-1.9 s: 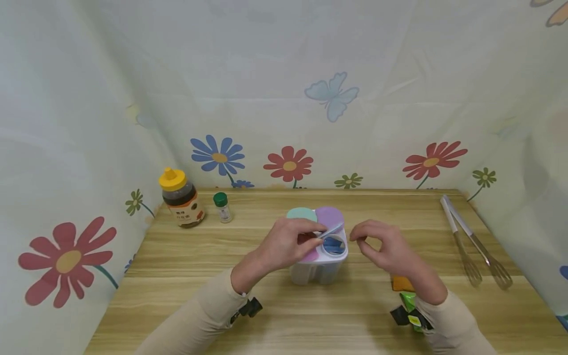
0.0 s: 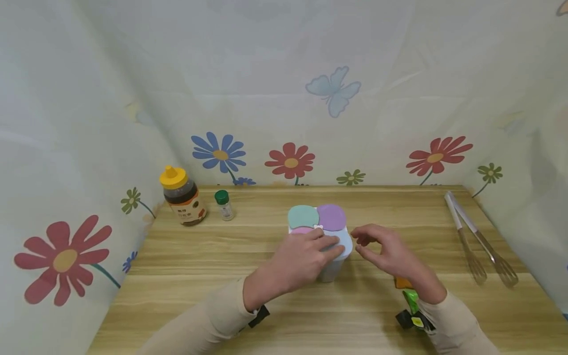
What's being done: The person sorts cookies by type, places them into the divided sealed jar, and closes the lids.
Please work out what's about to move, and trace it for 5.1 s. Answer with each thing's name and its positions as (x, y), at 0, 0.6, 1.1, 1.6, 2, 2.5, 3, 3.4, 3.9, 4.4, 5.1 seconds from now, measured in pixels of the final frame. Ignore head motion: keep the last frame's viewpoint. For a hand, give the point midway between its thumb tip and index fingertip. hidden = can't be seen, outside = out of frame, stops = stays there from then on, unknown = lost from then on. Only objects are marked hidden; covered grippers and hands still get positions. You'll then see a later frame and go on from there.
left hand: (330, 250) (328, 251) (305, 242) (292, 233) (293, 232) (295, 233) (297, 235) (298, 237) (298, 237) (294, 231) (300, 232)
right hand: (346, 240) (342, 240) (336, 241) (334, 236) (329, 233) (330, 233) (332, 231) (332, 229) (334, 228) (333, 234) (324, 234)

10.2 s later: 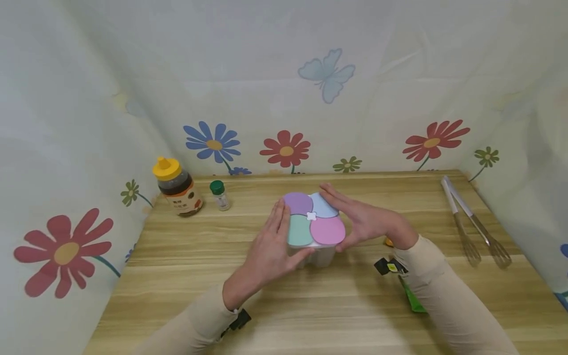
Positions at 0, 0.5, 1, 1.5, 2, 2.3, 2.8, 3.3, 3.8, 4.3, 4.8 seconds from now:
orange cookie packet: (390, 243) (390, 243) (390, 243) (390, 243) (390, 243) (390, 243) (392, 241) (398, 246) stops
left hand: (295, 226) (298, 227) (308, 228) (318, 235) (321, 237) (320, 238) (320, 240) (320, 240) (319, 241) (320, 238) (314, 225)
right hand: (322, 220) (337, 218) (344, 220) (353, 224) (365, 230) (374, 234) (382, 240) (389, 243) stops

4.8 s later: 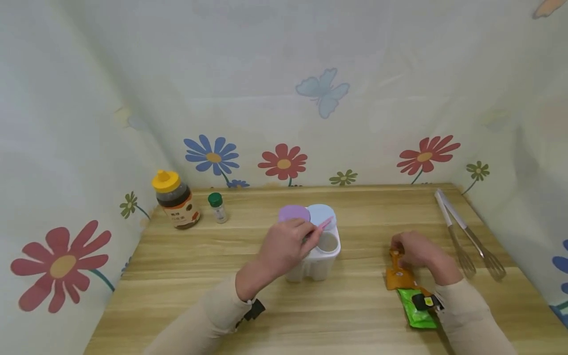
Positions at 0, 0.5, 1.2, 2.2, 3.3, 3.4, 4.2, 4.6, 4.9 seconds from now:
orange cookie packet: (397, 258) (397, 259) (384, 246) (368, 230) (344, 229) (340, 231) (328, 236) (325, 238) (324, 240)
right hand: (389, 257) (386, 254) (379, 239) (368, 230) (348, 229) (346, 229) (334, 234) (328, 237) (324, 240)

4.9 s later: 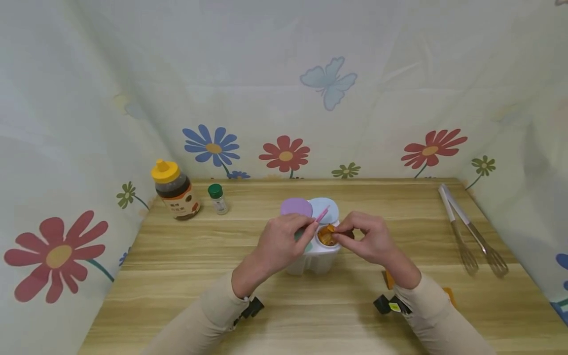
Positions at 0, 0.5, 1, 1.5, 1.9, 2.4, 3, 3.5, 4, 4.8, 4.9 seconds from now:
orange cookie packet: (390, 280) (390, 280) (390, 280) (390, 280) (390, 280) (390, 280) (390, 280) (390, 280) (390, 280) (404, 275) (404, 275)
right hand: (327, 236) (324, 237) (328, 242) (336, 234) (348, 231) (361, 234) (371, 241) (377, 249) (378, 259) (383, 275) (383, 274)

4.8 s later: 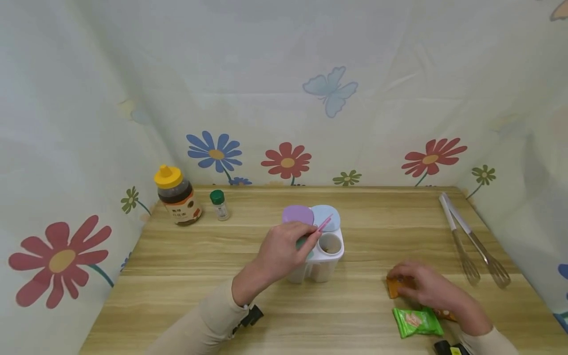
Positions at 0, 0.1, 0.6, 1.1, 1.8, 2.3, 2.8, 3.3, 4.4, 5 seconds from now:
orange cookie packet: (399, 286) (399, 286) (398, 284) (398, 285) (395, 282) (395, 283) (393, 272) (387, 265) (376, 251) (373, 244)
right hand: (383, 282) (383, 281) (382, 278) (385, 282) (380, 274) (382, 278) (381, 267) (375, 262) (370, 249) (365, 241)

